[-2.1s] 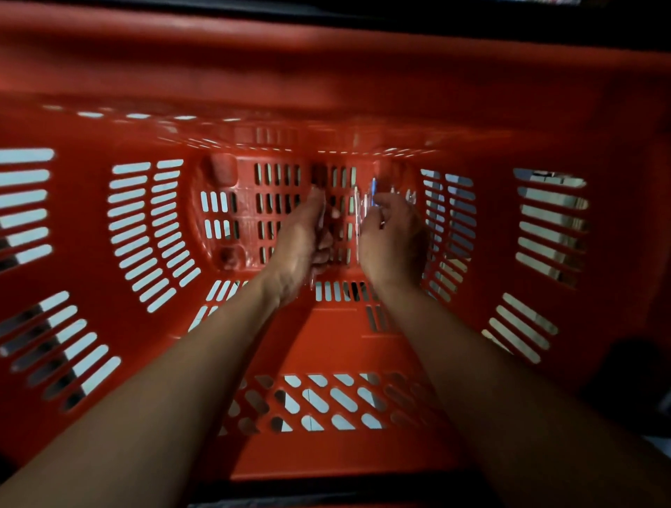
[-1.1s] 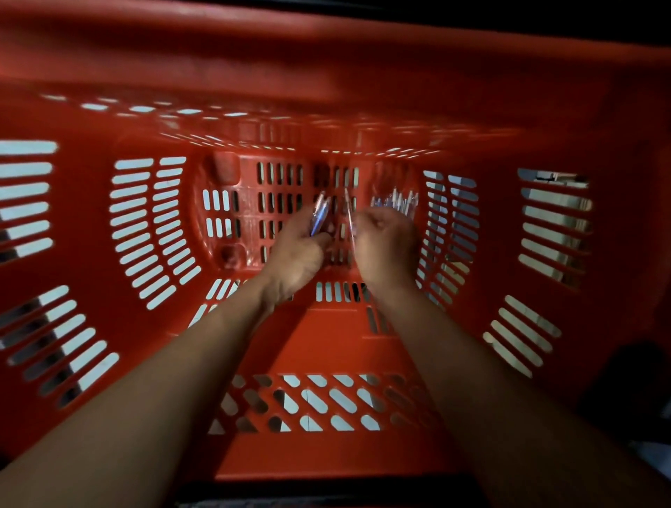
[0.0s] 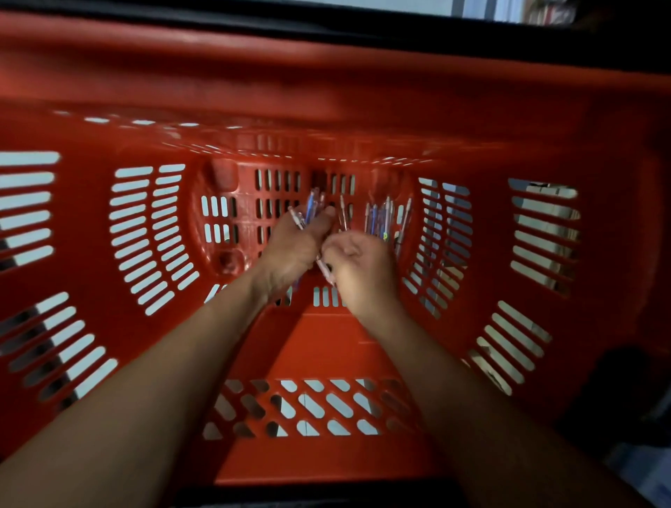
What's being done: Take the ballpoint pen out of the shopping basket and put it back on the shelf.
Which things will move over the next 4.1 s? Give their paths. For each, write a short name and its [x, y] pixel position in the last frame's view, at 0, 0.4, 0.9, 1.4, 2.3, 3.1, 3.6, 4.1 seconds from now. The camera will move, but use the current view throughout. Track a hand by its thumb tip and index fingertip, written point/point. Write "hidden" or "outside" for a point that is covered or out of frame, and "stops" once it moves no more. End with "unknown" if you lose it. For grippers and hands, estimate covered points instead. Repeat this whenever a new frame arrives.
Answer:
bunch of ballpoint pens: [311, 215] [310, 228] [313, 226] [299, 301] hidden hidden hidden hidden
white ballpoint pen: hidden hidden [388, 229] [418, 383] hidden hidden hidden hidden
left hand: [333, 211]/[328, 235] [340, 221]/[327, 244] [339, 229]/[335, 243] [366, 317]/[345, 358] unknown
right hand: [329, 248]/[324, 253] [384, 232]/[396, 229] [378, 240]/[383, 241] [388, 341]/[404, 365] unknown

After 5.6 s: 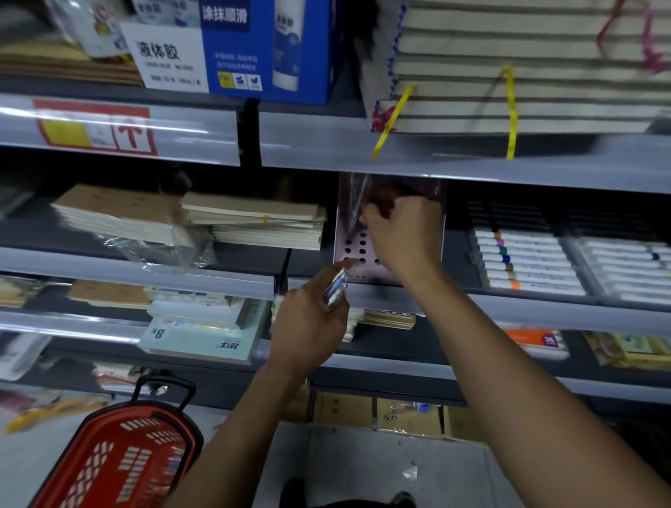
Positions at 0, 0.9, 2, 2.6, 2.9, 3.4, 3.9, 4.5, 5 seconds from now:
bunch of ballpoint pens: [335, 288] [327, 273] [341, 285] [339, 284] [338, 282] [338, 280] [329, 269] [326, 261] [326, 259]
white ballpoint pen: hidden [332, 278] [389, 218] [368, 206] stops
blue ballpoint pen: hidden hidden hidden hidden hidden hidden hidden [348, 297] [397, 235]
left hand: [340, 294]/[351, 259] [363, 288]/[346, 281] [352, 300]/[345, 257] [349, 295]/[344, 258] [347, 292]/[342, 260] [344, 290]/[346, 262] [347, 272]/[341, 285] [341, 261]/[352, 278] [338, 261]/[334, 272]
right hand: [372, 204]/[375, 229] [332, 291]/[339, 289] [415, 204]/[416, 204] [380, 199]/[386, 229] [366, 216]/[369, 214] [368, 223]/[370, 233] [373, 228]/[377, 230] [345, 282]/[348, 281] [416, 217]/[414, 212]

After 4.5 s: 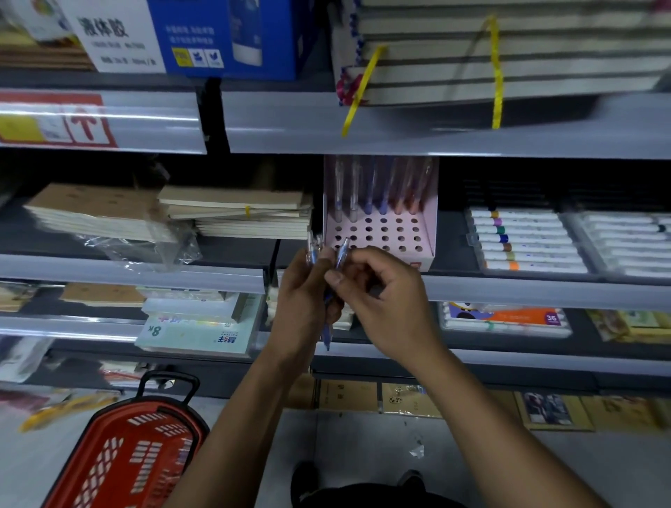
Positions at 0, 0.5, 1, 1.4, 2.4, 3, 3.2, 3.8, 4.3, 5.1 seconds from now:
bunch of ballpoint pens: [312, 251] [313, 248] [333, 265] [333, 265] [310, 253] [312, 249] [323, 252] [333, 262] [333, 263] [351, 258]
blue ballpoint pen: [334, 288] [384, 220] [382, 195] [375, 193] stops
blue ballpoint pen: hidden hidden hidden hidden [325, 298] [357, 276] [375, 250] [414, 201] [391, 193] [391, 193]
left hand: [328, 251]/[340, 267] [325, 250]/[322, 262] [333, 278]/[343, 249] [333, 278]/[341, 249] [324, 260]/[336, 266] [328, 257]/[339, 255] [331, 264]/[339, 258] [333, 278]/[345, 251] [335, 278]/[346, 251] [356, 263]/[358, 250]
right hand: [332, 273]/[336, 271] [404, 199]/[402, 194] [402, 184]/[410, 212] [387, 189]/[391, 216] [339, 274]/[338, 256] [352, 253]/[361, 241] [385, 227]/[380, 222] [428, 197]/[419, 194] [401, 187]/[406, 213] [355, 260]/[359, 256]

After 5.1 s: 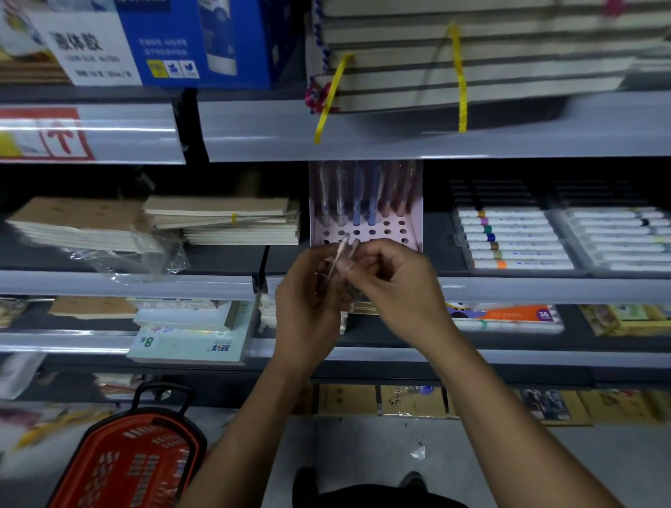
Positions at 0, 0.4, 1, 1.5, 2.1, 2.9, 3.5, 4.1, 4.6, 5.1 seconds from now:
pink ballpoint pen: [349, 262] [362, 277] [410, 201] [399, 194] [393, 195] stops
pink ballpoint pen: hidden [339, 258] [344, 271] [342, 271] [345, 267] [374, 253] [424, 202] [421, 194] [410, 197] [408, 195]
left hand: [343, 267]/[345, 254] [349, 270]/[351, 249] [342, 282]/[353, 249] [342, 282]/[349, 248] [345, 274]/[354, 260] [364, 272]/[370, 257] [363, 288]/[369, 250] [360, 289]/[366, 253] [360, 288]/[367, 252] [354, 292]/[358, 257]
right hand: [342, 264]/[346, 260] [375, 249]/[368, 243] [439, 183]/[437, 186] [419, 192]/[433, 216] [415, 192]/[421, 221] [377, 256]/[378, 252] [439, 191]/[443, 186] [445, 185]/[445, 207] [428, 189]/[442, 215] [419, 210]/[425, 207]

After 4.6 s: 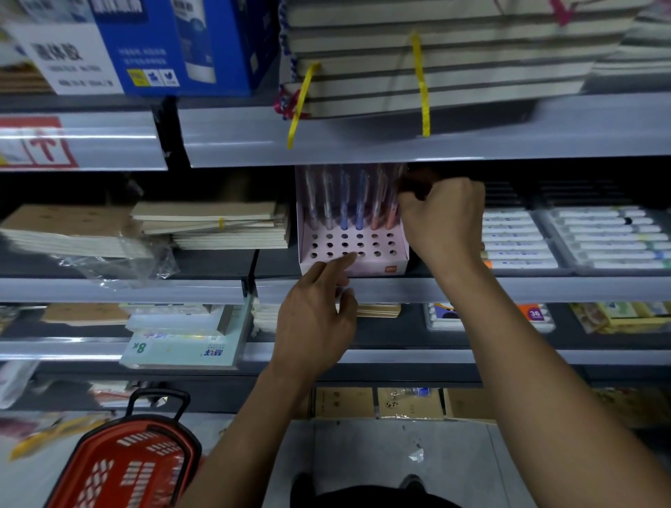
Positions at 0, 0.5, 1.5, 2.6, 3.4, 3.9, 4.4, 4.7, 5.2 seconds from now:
bunch of ballpoint pens: hidden hidden hidden [196, 471] [196, 471] [186, 499] outside stops
left hand: [347, 289]/[354, 254] [341, 294]/[344, 260] [230, 441]/[217, 418] outside outside outside outside outside outside
right hand: [412, 191]/[425, 216] [404, 211]/[410, 208] [287, 398]/[284, 392] outside/[42, 503] [155, 494]/[162, 493] [168, 506]/[176, 500] [176, 493]/[185, 488] [172, 507]/[181, 505] [176, 482]/[185, 476]

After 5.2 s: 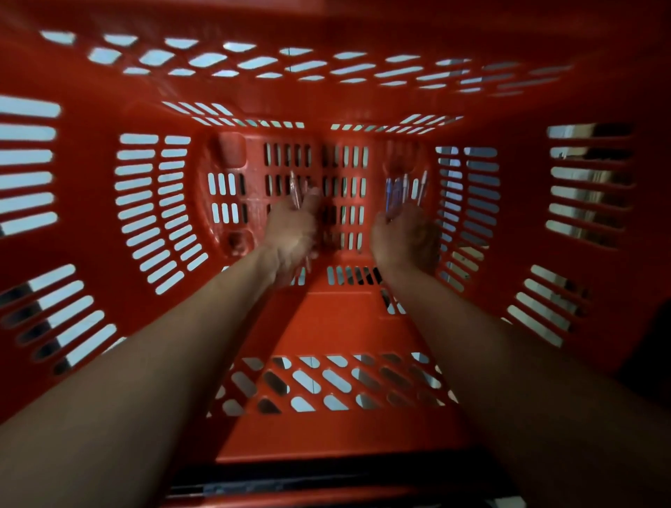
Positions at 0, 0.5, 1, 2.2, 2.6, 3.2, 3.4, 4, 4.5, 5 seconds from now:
bunch of ballpoint pens: [297, 201] [308, 203] [300, 204] [296, 208] [287, 201] [286, 204] [286, 204] [275, 205] [165, 338] hidden
pale pink ballpoint pen: [421, 191] [421, 191] [421, 191] [421, 191] [421, 191] [421, 191] [415, 194] [361, 245] hidden hidden
left hand: [315, 188]/[323, 211] [339, 193]/[335, 208] [327, 191]/[325, 210] [328, 185]/[324, 217] [335, 186]/[330, 205] [321, 205]/[316, 218] [321, 198]/[319, 221] [319, 200]/[303, 230] unknown
right hand: [388, 207]/[393, 212] [321, 245]/[327, 250] [404, 209]/[411, 214] [408, 211]/[418, 215] [339, 221]/[342, 230] [410, 207]/[431, 202] [413, 204]/[434, 201] [356, 232]/[378, 215] unknown

